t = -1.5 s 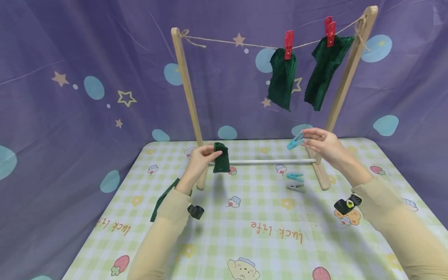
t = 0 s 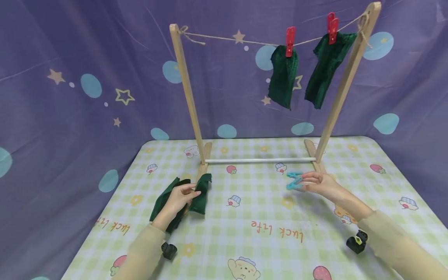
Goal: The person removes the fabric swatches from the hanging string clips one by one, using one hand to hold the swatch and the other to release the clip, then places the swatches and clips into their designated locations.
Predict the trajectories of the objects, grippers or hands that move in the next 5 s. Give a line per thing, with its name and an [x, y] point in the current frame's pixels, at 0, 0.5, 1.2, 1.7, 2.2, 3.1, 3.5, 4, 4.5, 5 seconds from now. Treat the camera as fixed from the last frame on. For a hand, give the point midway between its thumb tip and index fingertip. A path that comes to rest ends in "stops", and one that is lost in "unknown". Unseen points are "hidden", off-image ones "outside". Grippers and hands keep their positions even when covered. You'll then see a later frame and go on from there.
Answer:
green fabric swatch: [200, 195] [199, 201] [196, 207] [194, 209] [195, 211] [195, 215] stops
light blue clothespin: [295, 184] [293, 190] [295, 194] [295, 196] stops
left hand: [194, 188] [191, 194] [188, 199] [187, 205] [188, 208] [192, 191] [205, 171] [219, 148] [232, 130] [247, 108]
right hand: [297, 181] [295, 187] [298, 190] [299, 195] [299, 198] [302, 176] [304, 152] [301, 130] [299, 104] [298, 74]

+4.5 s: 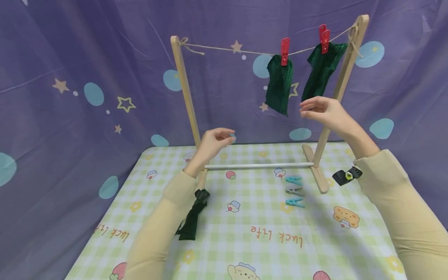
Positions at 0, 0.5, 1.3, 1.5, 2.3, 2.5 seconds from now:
left hand: [230, 135] [245, 114] [255, 91] [257, 87] [268, 78] [268, 78]
right hand: [294, 110] [293, 82] [291, 48] [291, 43] [281, 42] [281, 42]

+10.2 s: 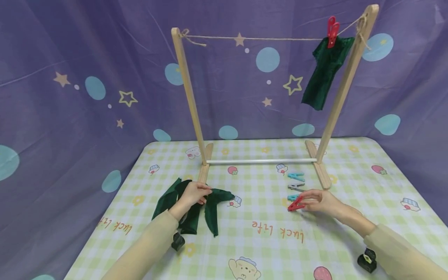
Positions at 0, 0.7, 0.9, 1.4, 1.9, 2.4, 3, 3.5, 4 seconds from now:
left hand: [207, 190] [207, 190] [206, 190] [205, 183] [214, 167] [229, 151] [247, 130] [269, 108] [286, 88]
right hand: [297, 202] [300, 208] [300, 210] [303, 199] [308, 166] [316, 135] [322, 92] [337, 50] [338, 25]

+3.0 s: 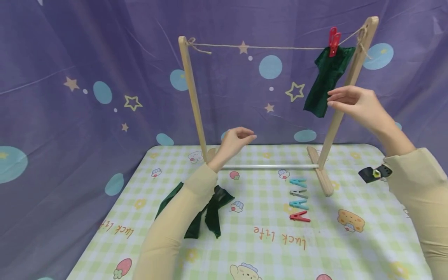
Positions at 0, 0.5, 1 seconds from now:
left hand: [250, 135] [272, 114] [289, 94]
right hand: [324, 99] [338, 59] [339, 35]

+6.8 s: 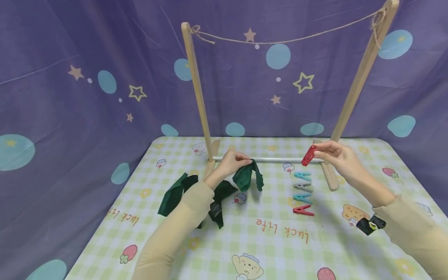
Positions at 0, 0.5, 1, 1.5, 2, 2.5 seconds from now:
green fabric swatch: [248, 177] [244, 186] [241, 193] [240, 196] stops
red clothespin: [309, 156] [304, 178] [302, 196] [300, 213] [303, 219] [304, 222]
left hand: [246, 161] [240, 170] [232, 185] [227, 199] [224, 202] [223, 204]
right hand: [308, 150] [303, 172] [299, 189] [301, 209] [303, 218] [305, 222]

